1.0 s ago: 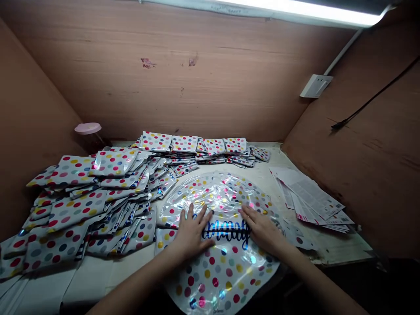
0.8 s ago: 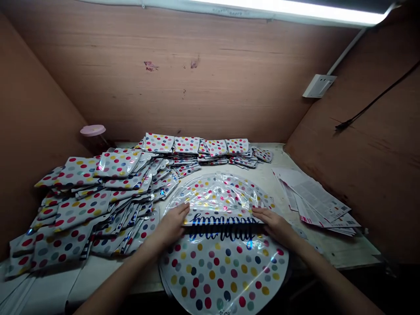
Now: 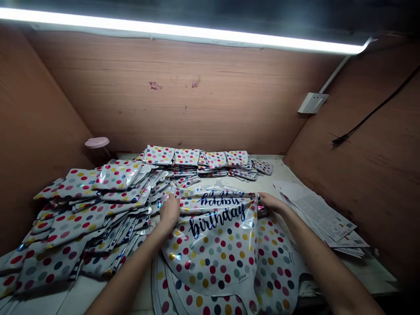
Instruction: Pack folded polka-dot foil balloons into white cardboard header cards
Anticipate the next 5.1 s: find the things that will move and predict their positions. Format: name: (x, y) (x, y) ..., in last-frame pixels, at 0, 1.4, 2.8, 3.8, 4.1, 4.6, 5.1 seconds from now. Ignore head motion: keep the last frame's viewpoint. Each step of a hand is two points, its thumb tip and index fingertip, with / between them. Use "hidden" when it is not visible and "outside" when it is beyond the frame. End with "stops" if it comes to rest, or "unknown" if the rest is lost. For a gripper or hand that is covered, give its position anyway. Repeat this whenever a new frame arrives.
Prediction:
polka-dot foil birthday balloon: (217, 207) (230, 262) (212, 282) (205, 226) (205, 228) (206, 234) (207, 248)
left hand: (182, 199)/(181, 194) (217, 235)/(233, 231) (200, 275)/(207, 271) (216, 232)/(212, 210) (218, 223)/(219, 209) (220, 212)/(218, 194) (193, 249)/(199, 245)
right hand: (251, 198)/(252, 200) (250, 267)/(249, 252) (232, 295)/(216, 274) (222, 241)/(219, 228) (222, 252)/(211, 242) (223, 249)/(212, 241) (226, 266)/(218, 259)

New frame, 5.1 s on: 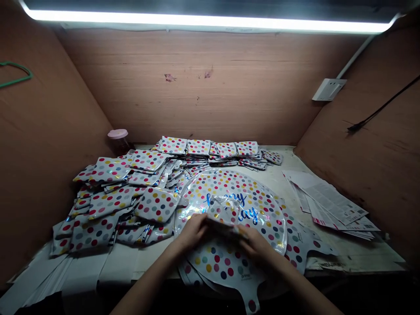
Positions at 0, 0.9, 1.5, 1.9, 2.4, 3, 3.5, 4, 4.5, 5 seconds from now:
polka-dot foil birthday balloon: (221, 224) (220, 212) (138, 158) (142, 157) stops
polka-dot foil birthday balloon: (233, 214) (233, 214) (233, 214) (233, 214) (229, 219) (233, 206) (243, 211) (241, 211) (240, 214) (242, 209)
left hand: (209, 224)/(214, 221) (221, 206)/(215, 205) (146, 157)/(140, 150) (213, 237)/(209, 206) (208, 250)/(211, 231) (193, 200)/(189, 197) (222, 251)/(229, 224) (190, 214)/(201, 209) (189, 227)/(197, 226) (196, 211)/(195, 203)
right hand: (238, 239)/(231, 233) (215, 222)/(218, 196) (243, 287)/(230, 261) (252, 273)/(238, 263) (249, 215)/(248, 220) (273, 205)/(278, 215) (278, 235)/(267, 222) (297, 241)/(283, 233) (302, 244)/(289, 239) (284, 220)/(284, 217)

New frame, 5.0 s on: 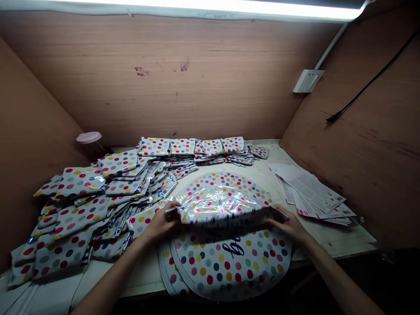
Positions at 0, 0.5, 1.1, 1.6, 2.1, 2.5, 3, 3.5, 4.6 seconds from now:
polka-dot foil birthday balloon: (226, 210) (221, 211) (216, 209) (221, 239) (216, 212) (211, 206) (208, 206) (207, 205) (213, 228)
left hand: (179, 216)/(180, 208) (177, 202)/(177, 203) (236, 238)/(230, 208) (219, 241)/(229, 239) (199, 221)/(199, 211) (199, 216)/(196, 204) (226, 235)/(220, 211) (227, 238)/(214, 209) (202, 229)/(201, 223)
right hand: (269, 217)/(269, 213) (262, 204)/(263, 207) (256, 217)/(254, 208) (240, 252)/(224, 244) (226, 216)/(223, 220) (224, 207)/(224, 215) (206, 205)/(202, 198) (223, 222)/(214, 215) (220, 218)/(218, 206)

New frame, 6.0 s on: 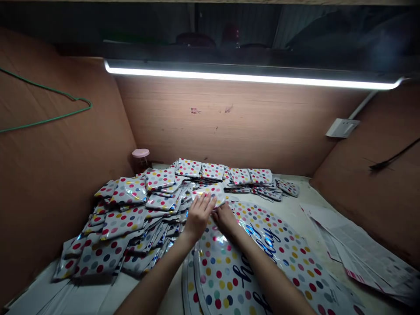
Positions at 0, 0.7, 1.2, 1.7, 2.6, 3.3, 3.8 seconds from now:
polka-dot foil birthday balloon: (210, 194) (221, 202) stops
stack of white header cards: (364, 252) (364, 252) (373, 248) (386, 228) (252, 272) (267, 309) outside
left hand: (206, 214)/(215, 204) (237, 234)/(239, 218) unknown
right hand: (215, 214)/(214, 207) (341, 266)/(362, 247) (361, 269)/(358, 254) outside/(416, 255) (286, 283)/(289, 278) outside/(293, 301) outside

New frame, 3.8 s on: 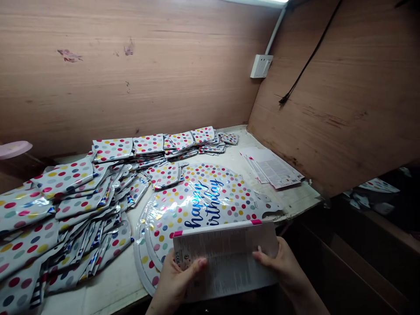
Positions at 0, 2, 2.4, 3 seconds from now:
stack of white header cards: (226, 260) (241, 309) outside outside
left hand: (205, 256)/(199, 241) (228, 308)/(213, 283) unknown
right hand: (255, 255)/(252, 248) outside outside outside

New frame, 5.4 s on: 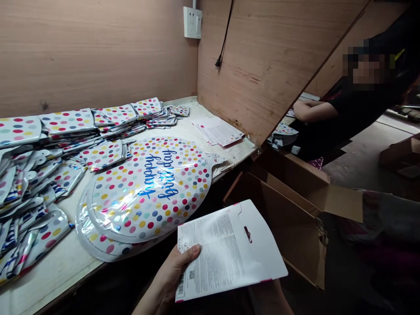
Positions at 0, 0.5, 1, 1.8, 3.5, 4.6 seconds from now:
stack of white header cards: (226, 249) (220, 249) (206, 254) (193, 252) (203, 253) (138, 185)
left hand: (201, 246)/(200, 234) (198, 244)/(197, 234) (183, 256)/(180, 249) (177, 259)/(173, 250) (176, 251)/(177, 238) (123, 177)/(117, 171)
right hand: (260, 248)/(239, 228) (257, 242)/(241, 233) (242, 231)/(245, 245) (233, 235)/(225, 225) (244, 230)/(230, 226) (231, 176)/(233, 179)

